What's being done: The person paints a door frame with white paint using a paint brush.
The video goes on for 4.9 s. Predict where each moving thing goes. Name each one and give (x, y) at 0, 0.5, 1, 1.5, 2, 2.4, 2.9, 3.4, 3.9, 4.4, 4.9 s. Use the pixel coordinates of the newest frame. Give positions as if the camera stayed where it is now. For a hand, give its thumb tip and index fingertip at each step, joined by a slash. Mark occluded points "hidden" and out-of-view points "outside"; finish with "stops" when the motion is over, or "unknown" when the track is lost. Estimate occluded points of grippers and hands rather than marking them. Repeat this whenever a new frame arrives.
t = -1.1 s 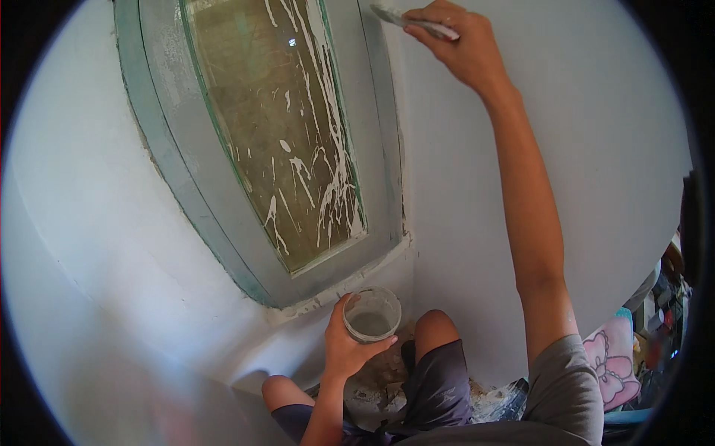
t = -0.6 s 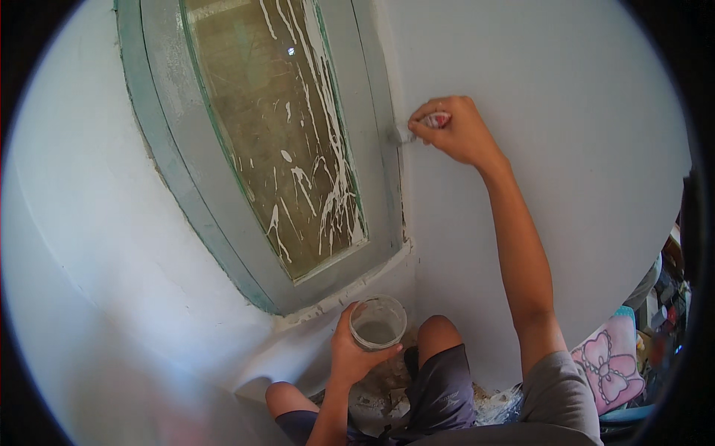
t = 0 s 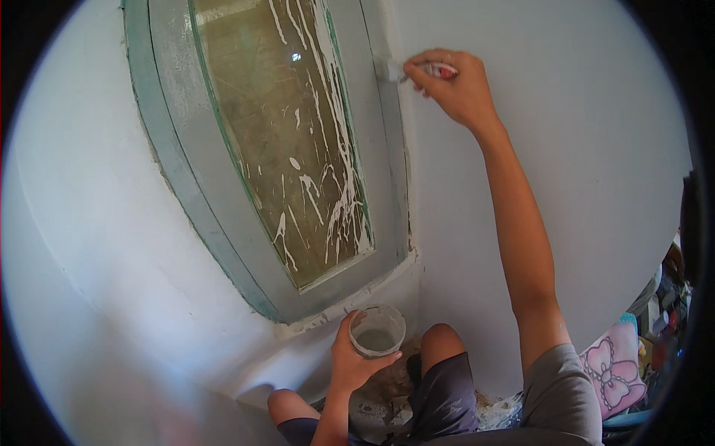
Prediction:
paint brush with white and red handle: (413, 70) (408, 11) (416, 70) (426, 215) (428, 162) (425, 242) (419, 214) (429, 209) (436, 224) (428, 257) (430, 295)
clear plastic paint jar: (378, 332) (368, 331) (367, 334) (373, 340) (375, 342) (372, 343) (368, 346) (371, 347) (371, 348) (363, 353) (363, 371)
left hand: (399, 355)/(358, 311) (391, 352)/(350, 312) (390, 355)/(350, 314) (394, 361)/(358, 320) (397, 364)/(359, 322) (394, 365)/(359, 325) (390, 367)/(353, 328) (393, 368)/(356, 329) (393, 368)/(357, 329) (386, 373)/(350, 335) (388, 390)/(351, 354)
right hand: (408, 64)/(409, 64) (398, 7)/(398, 9) (414, 69)/(412, 66) (426, 215)/(424, 207) (425, 166)/(424, 159) (424, 242)/(422, 236) (419, 218)/(417, 211) (428, 214)/(427, 206) (433, 227)/(434, 221) (428, 260)/(427, 254) (431, 299)/(432, 292)

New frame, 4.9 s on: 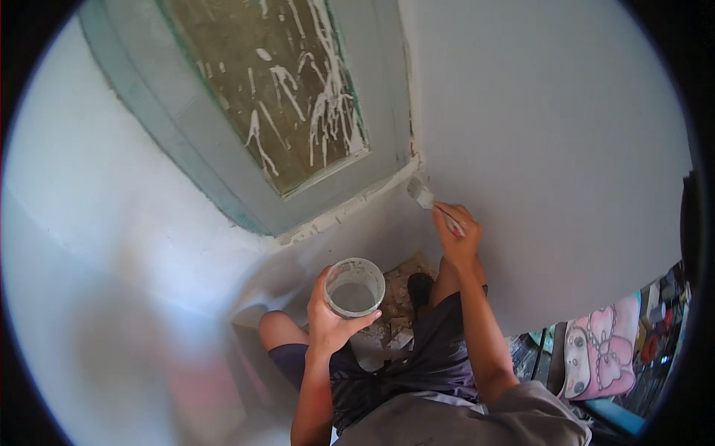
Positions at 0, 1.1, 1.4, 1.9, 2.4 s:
paint brush with white and red handle: (436, 207) (391, 320) (384, 307) (385, 303) (391, 305)
left hand: (380, 312)/(343, 267) (375, 301)/(329, 277) (369, 293)/(324, 273) (371, 289)/(331, 270) (376, 292)/(334, 275)
right hand: (436, 211)/(438, 204) (385, 320)/(391, 316) (372, 301)/(380, 296) (373, 298)/(379, 294) (378, 300)/(385, 296)

